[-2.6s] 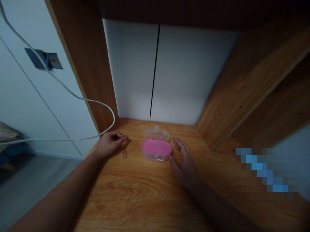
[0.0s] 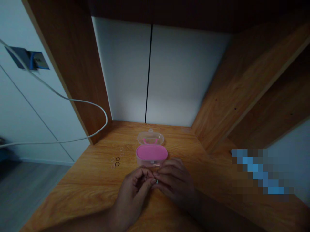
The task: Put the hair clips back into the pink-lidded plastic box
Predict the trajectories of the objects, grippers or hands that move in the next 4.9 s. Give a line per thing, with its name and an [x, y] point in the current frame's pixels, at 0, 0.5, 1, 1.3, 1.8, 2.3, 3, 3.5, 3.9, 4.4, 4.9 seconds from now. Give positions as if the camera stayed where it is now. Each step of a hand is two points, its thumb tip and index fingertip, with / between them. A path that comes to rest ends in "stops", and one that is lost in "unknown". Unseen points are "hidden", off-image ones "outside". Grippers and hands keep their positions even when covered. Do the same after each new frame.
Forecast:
clear plastic box with pink lid: [152, 153] [152, 153] [152, 153] [152, 153] [152, 153] [152, 153] [152, 153] [152, 153] [152, 153] [152, 156] [157, 162]
light blue hair ties: [157, 182] [157, 178] [158, 176] [155, 180] [153, 178] [153, 176] [152, 175] [154, 177] [164, 160] [166, 157] [166, 156]
left hand: [155, 177]/[154, 182] [157, 181]/[155, 182] [156, 177]/[154, 181] [156, 175]/[154, 177] [156, 173]/[151, 175] [155, 176]/[155, 172] [153, 176]/[154, 166] [151, 175]/[154, 167] [142, 164]/[144, 152] [144, 166]/[140, 146] [149, 173]/[147, 151]
right hand: [154, 185]/[152, 176] [160, 178]/[159, 176] [161, 176]/[158, 173] [156, 183]/[155, 182] [157, 177]/[154, 178] [156, 176]/[154, 175] [158, 177]/[151, 173] [156, 177]/[154, 174] [164, 162]/[164, 160] [165, 158]/[165, 157] [165, 157]/[165, 155]

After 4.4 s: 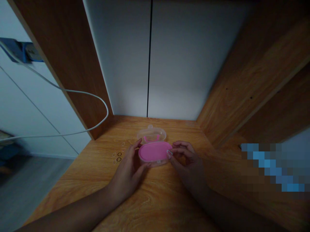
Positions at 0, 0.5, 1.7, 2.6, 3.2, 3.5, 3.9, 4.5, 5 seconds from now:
clear plastic box with pink lid: [155, 151] [160, 157] [158, 155] stops
pale yellow hair ties: [124, 145] [124, 145] [124, 145] [121, 145] [120, 145] [112, 154] [115, 154] [123, 141] [156, 175]
left hand: [147, 162]/[142, 142] [152, 170]/[149, 146] [152, 201]/[155, 201] [121, 136]/[119, 142] [122, 142]/[120, 145] [117, 149]/[114, 152] [117, 152]/[116, 153] [127, 136]/[125, 139] [151, 172]/[152, 174]
right hand: [169, 153]/[169, 152] [169, 153]/[169, 150] [175, 152]/[174, 151] [150, 209]/[146, 206] [131, 216]/[127, 212] [131, 220]/[129, 216] [134, 217]/[128, 214] [140, 199]/[128, 198] [158, 178]/[155, 171]

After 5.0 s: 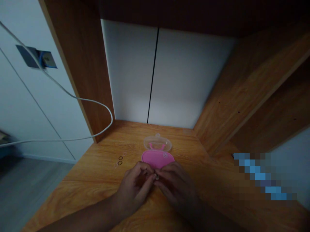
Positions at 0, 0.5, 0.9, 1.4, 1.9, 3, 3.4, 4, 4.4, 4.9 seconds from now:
left hand: [151, 176]/[152, 177] [153, 180]/[155, 179] [154, 183]/[166, 174] [155, 178]/[162, 176] [155, 178]/[154, 180] [155, 175]/[156, 165] [155, 175]/[157, 171] [159, 176]/[156, 175] [156, 173]/[157, 167] [155, 176]/[162, 163]
right hand: [158, 181]/[156, 174] [157, 181]/[157, 179] [161, 180]/[160, 178] [160, 178]/[158, 174] [160, 178]/[160, 175] [162, 173]/[159, 171] [159, 178]/[160, 174] [160, 176]/[160, 172] [159, 176]/[158, 172] [158, 178]/[158, 173]

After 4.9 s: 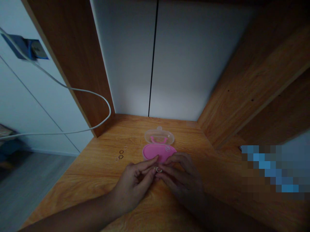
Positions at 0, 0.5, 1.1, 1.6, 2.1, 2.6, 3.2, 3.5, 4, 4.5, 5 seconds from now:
pale yellow hair ties: [158, 169] [169, 155] [168, 154] stops
pink hair ties: [117, 156] [117, 156] [117, 156] [117, 156] hidden hidden [114, 159] [116, 163] [162, 191] [157, 175] [159, 173]
left hand: [157, 170]/[164, 157] [147, 168]/[157, 160] [148, 160]/[149, 146] [149, 162]/[149, 147] [130, 140]/[131, 138] [128, 146]/[125, 149] [119, 160]/[117, 158] [119, 163]/[117, 162] [162, 191]/[156, 191] [159, 177]/[154, 177] [155, 174]/[160, 176]
right hand: [160, 172]/[160, 167] [168, 156]/[169, 154] [167, 154]/[168, 153] [176, 150]/[172, 149] [177, 154]/[172, 150] [176, 154]/[172, 151] [176, 154]/[171, 151] [176, 155]/[172, 152] [160, 193]/[158, 183] [159, 178]/[156, 173] [160, 173]/[159, 169]

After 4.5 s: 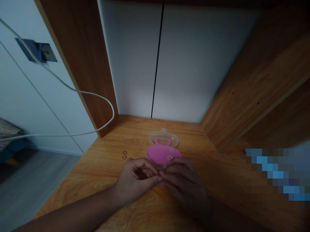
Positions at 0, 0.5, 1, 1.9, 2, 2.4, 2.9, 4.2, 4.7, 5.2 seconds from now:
pink hair ties: [162, 177] [163, 175] [161, 171] [162, 170] [162, 169] [163, 170] stops
left hand: [163, 179]/[158, 179] [159, 176]/[163, 178] [158, 172]/[166, 169] [156, 168]/[164, 168] [156, 168]/[163, 168] [159, 172]/[161, 170] [158, 172]/[162, 170] [162, 170]/[167, 178] [162, 171]/[168, 169] [161, 176]/[167, 162]
right hand: [163, 180]/[160, 175] [164, 175]/[162, 171] [166, 171]/[161, 170] [165, 171]/[163, 169] [166, 170]/[162, 167] [166, 171]/[166, 170] [167, 171]/[167, 171] [167, 172]/[164, 171] [166, 172]/[164, 170] [164, 173]/[161, 170]

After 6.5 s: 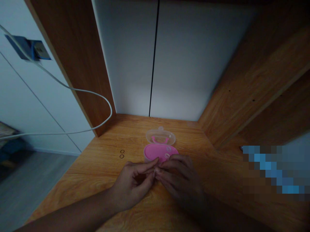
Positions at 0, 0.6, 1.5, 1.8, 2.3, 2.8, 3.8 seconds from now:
pink hair ties: [157, 170] [158, 172] [174, 152] [174, 153] [172, 155] [172, 155] hidden
black hair ties: [122, 154] [122, 154] [122, 154] [122, 154] hidden hidden [141, 171]
left hand: [156, 174]/[164, 158] [154, 175]/[165, 158] [146, 163]/[156, 158] [145, 162]/[154, 160] [124, 147]/[129, 146] [119, 156]/[124, 155] [143, 173]/[137, 170]
right hand: [160, 173]/[156, 171] [159, 173]/[158, 170] [173, 151]/[174, 151] [174, 152]/[174, 152] [180, 152]/[177, 151] [180, 152]/[177, 151] [171, 172]/[169, 170]

